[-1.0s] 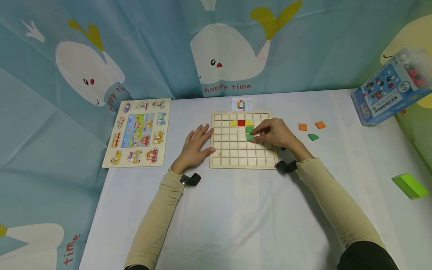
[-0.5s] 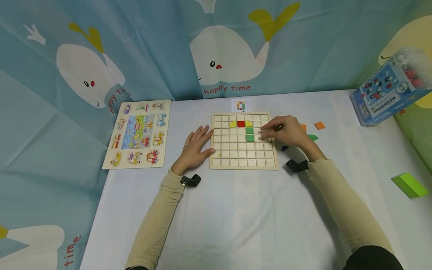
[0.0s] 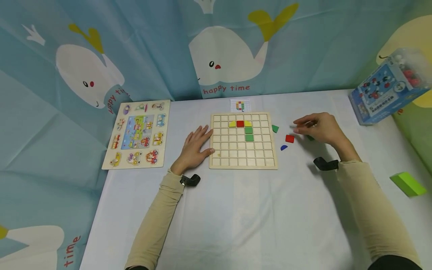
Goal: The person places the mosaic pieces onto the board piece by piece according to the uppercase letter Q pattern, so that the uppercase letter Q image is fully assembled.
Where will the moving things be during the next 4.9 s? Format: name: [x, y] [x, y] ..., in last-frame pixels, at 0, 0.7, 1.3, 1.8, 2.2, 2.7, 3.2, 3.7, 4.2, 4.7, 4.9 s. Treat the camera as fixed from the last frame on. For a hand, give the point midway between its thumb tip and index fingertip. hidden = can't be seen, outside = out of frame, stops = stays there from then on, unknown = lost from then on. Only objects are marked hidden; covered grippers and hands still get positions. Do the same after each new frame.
orange square tile: [302, 127] [302, 127] [304, 127] [297, 125] [287, 124] [272, 126] [259, 125] [248, 126] [239, 127] [234, 130] [233, 130]
right hand: [303, 126] [309, 128] [310, 126] [302, 123] [294, 124] [281, 125] [268, 125] [257, 126] [248, 128] [243, 130] [242, 131]

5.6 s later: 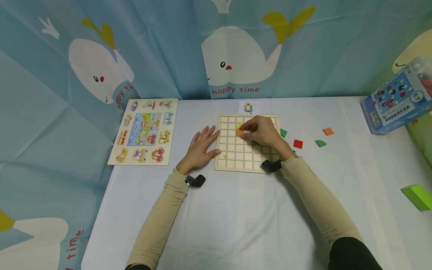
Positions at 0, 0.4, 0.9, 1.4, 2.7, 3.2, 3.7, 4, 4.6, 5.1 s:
orange square tile: [328, 131] [328, 131] [328, 131] [328, 131] [328, 132] [331, 132] [326, 129] [314, 128] [292, 130] [278, 131]
right hand: [249, 133] [250, 133] [250, 133] [267, 128] [335, 131] [339, 134] [331, 127] [319, 129] [301, 131] [286, 131]

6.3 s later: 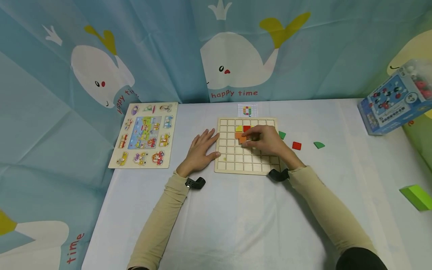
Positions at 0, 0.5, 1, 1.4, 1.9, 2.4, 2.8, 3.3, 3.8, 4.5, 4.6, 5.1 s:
green quarter-circle tile: [282, 135] [282, 135] [282, 135] [282, 135] [282, 135] [282, 135] [282, 135] [283, 135] [284, 135] [286, 135] [287, 133] [270, 135]
right hand: [252, 141] [248, 143] [248, 143] [248, 143] [255, 140] [278, 133] [292, 132] [291, 135] [293, 136] [295, 135] [296, 133] [280, 136]

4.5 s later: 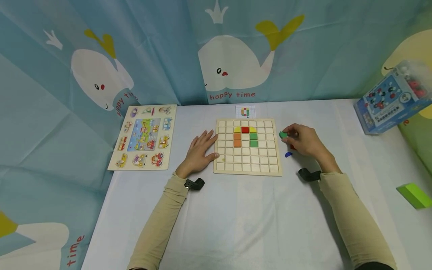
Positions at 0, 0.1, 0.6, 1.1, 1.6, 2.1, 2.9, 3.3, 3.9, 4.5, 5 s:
green quarter-circle tile: [283, 135] [284, 133] [268, 135] [250, 141] [239, 147] [237, 150] stops
right hand: [293, 135] [293, 134] [277, 136] [260, 143] [248, 149] [246, 152] [246, 152] [247, 152] [247, 152] [267, 141] [300, 142]

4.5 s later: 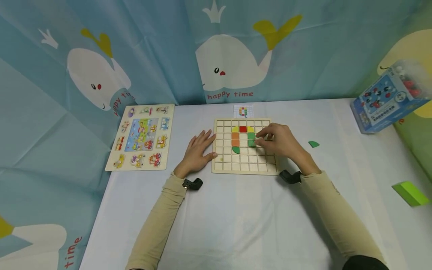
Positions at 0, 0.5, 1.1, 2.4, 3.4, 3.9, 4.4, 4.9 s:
red square tile: [292, 145] [292, 145] [292, 144] [267, 142] [247, 149] stops
right hand: [265, 140] [297, 141] [301, 146] [278, 143] [256, 149] stops

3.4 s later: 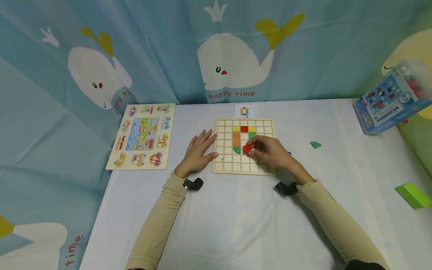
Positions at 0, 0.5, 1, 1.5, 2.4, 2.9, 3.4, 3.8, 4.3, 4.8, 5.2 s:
right hand: [257, 150] [257, 153] [256, 153] [255, 152] [255, 153] [255, 153] [281, 145] [309, 143] [324, 146] stops

